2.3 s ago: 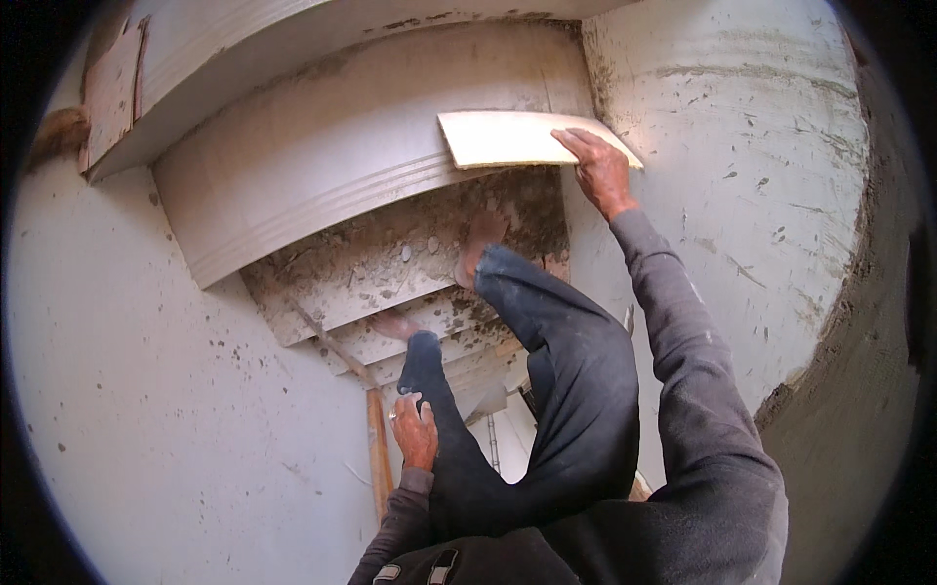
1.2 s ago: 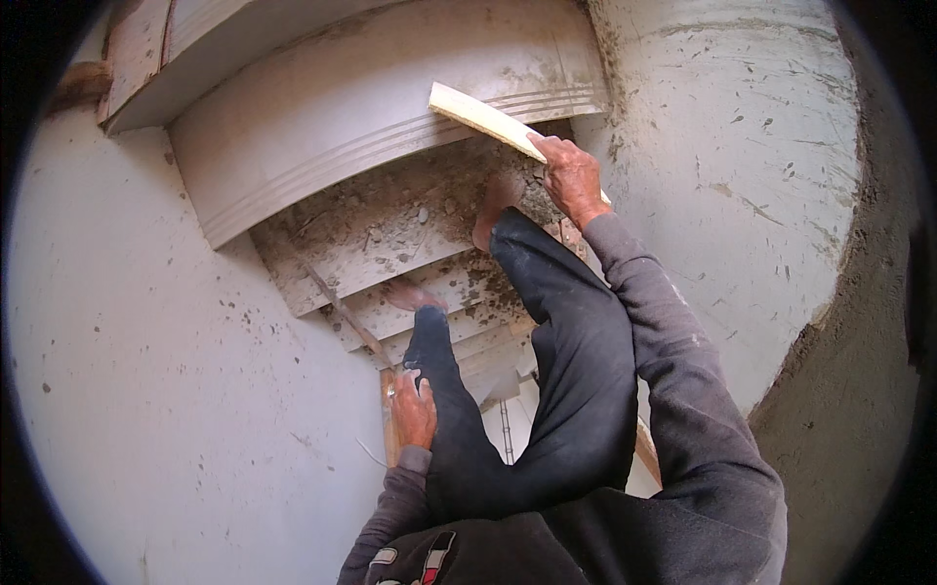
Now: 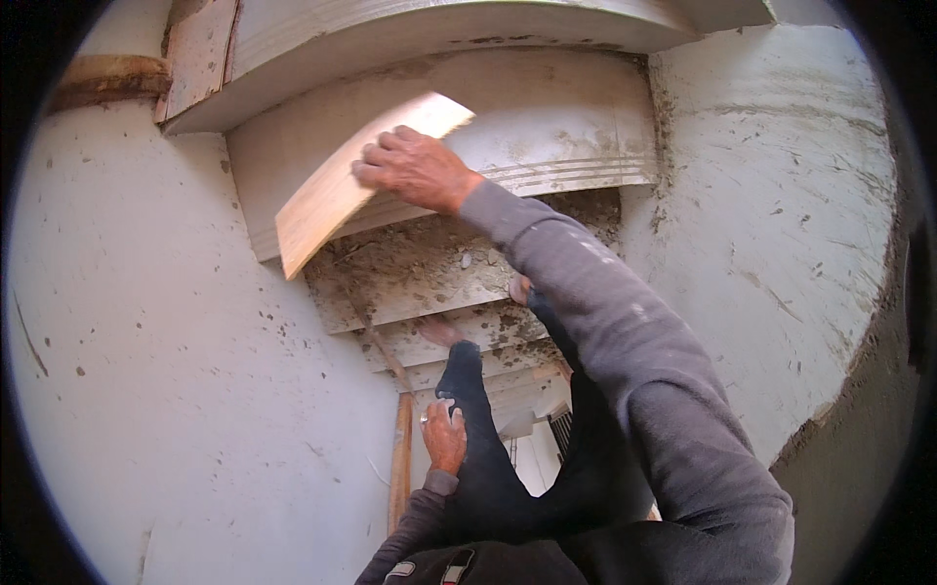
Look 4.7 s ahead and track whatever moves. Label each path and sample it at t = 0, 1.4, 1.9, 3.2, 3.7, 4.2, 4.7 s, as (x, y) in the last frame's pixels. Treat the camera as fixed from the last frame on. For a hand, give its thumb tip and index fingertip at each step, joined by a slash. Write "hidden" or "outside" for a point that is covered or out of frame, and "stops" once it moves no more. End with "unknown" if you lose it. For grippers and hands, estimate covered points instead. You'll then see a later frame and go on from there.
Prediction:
pale rectangular board: (359, 173) (585, 103) (670, 139) (642, 107) (630, 108) (569, 102) (552, 72)
right hand: (377, 170)/(366, 163) (623, 107)/(601, 91) (678, 178)/(683, 174) (657, 140)/(654, 133) (654, 149)/(646, 132) (607, 115)/(593, 99) (591, 78)/(570, 65)

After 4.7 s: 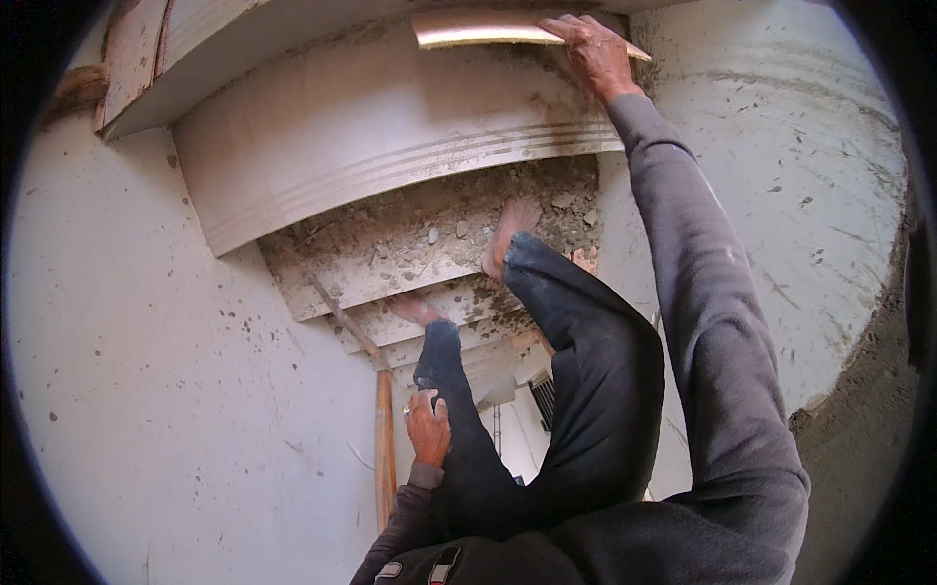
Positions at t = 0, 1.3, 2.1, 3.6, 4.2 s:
pale rectangular board: (524, 29) (440, 42) (337, 74) (294, 249) hidden
right hand: (568, 36)/(545, 22) (480, 51)/(457, 39) (372, 53)/(344, 52) (328, 234)/(300, 234) (372, 108)/(362, 102)

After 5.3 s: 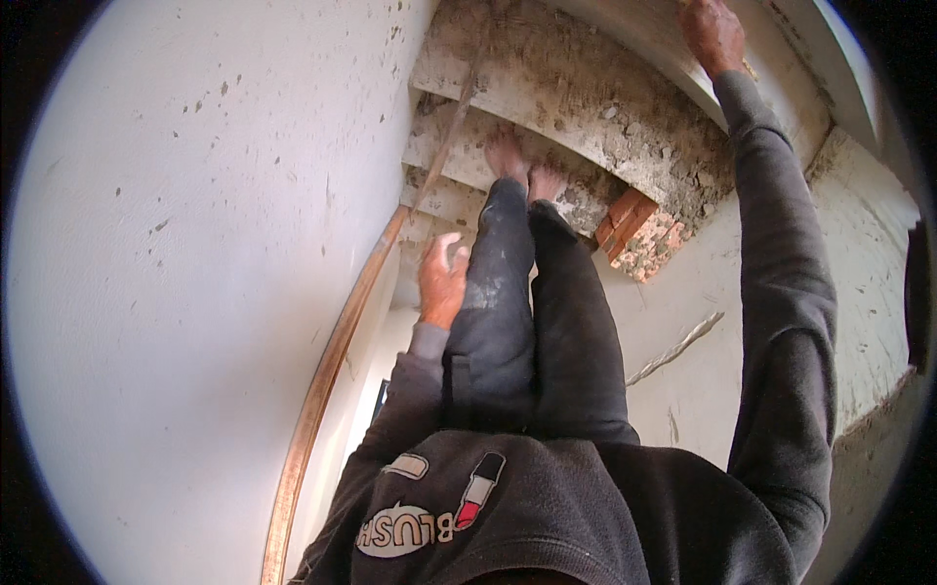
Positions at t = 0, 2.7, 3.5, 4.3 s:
pale rectangular board: (747, 67) (619, 82) (644, 82) (518, 157)
long thin wooden stick: (458, 117) (458, 117) (458, 117) (439, 116)
right hand: outside (643, 102)/(631, 82) (660, 107)/(651, 89) (546, 163)/(534, 148)

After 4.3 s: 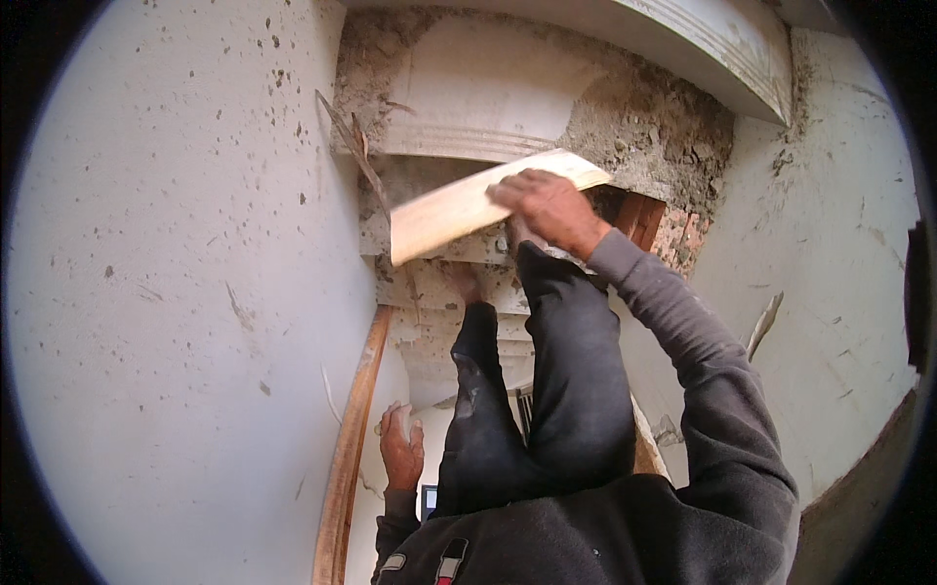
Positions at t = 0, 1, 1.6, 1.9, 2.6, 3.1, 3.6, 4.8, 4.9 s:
pale rectangular board: (483, 200) (665, 79) (626, 108) (594, 132) (702, 236) (666, 188) (673, 305) (679, 235) (662, 212)
long thin wooden stick: (375, 183) (366, 203) stops
left hand: (415, 426)/(407, 409) (408, 426)/(403, 414) (409, 414)/(403, 402) (403, 416)/(398, 404) (396, 405)/(394, 395) (388, 391)/(387, 383) (379, 403)/(380, 398) (363, 394)/(360, 387) (367, 392)/(364, 386)
right hand: (521, 195)/(499, 182) (697, 103)/(680, 80) (654, 132)/(636, 107) (619, 155)/(604, 134) (684, 266)/(690, 262) (658, 234)/(665, 219) (649, 330)/(663, 317) (660, 271)/(670, 261) (660, 262)/(668, 248)

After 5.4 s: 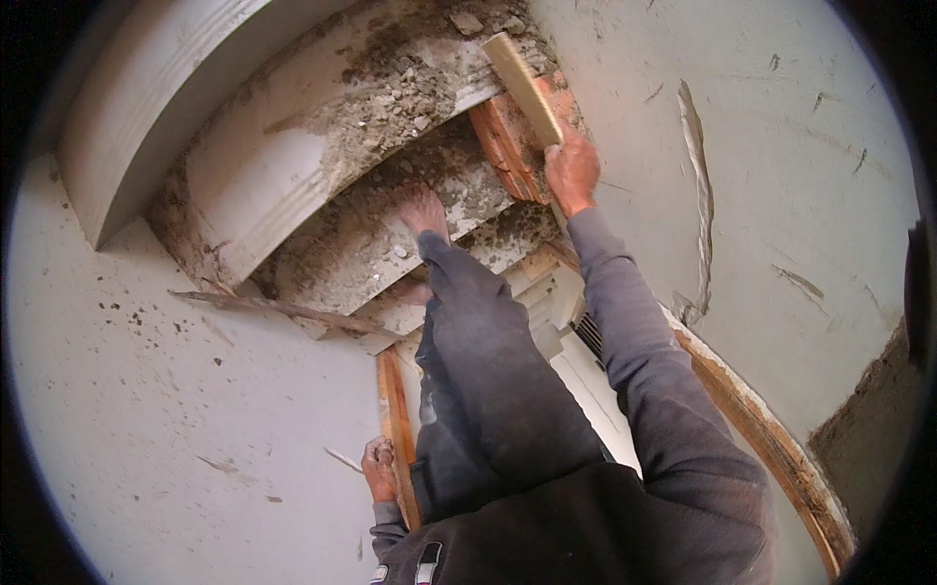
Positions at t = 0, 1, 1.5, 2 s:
pale rectangular board: (530, 99) (524, 16) (548, 2) (419, 70)
left hand: (386, 445)/(385, 441) (384, 444)/(384, 440) (386, 446)/(387, 442) (401, 436)/(402, 431)
right hand: (568, 142)/(562, 123) (542, 59)/(537, 50) (564, 42)/(563, 22) (445, 98)/(435, 81)

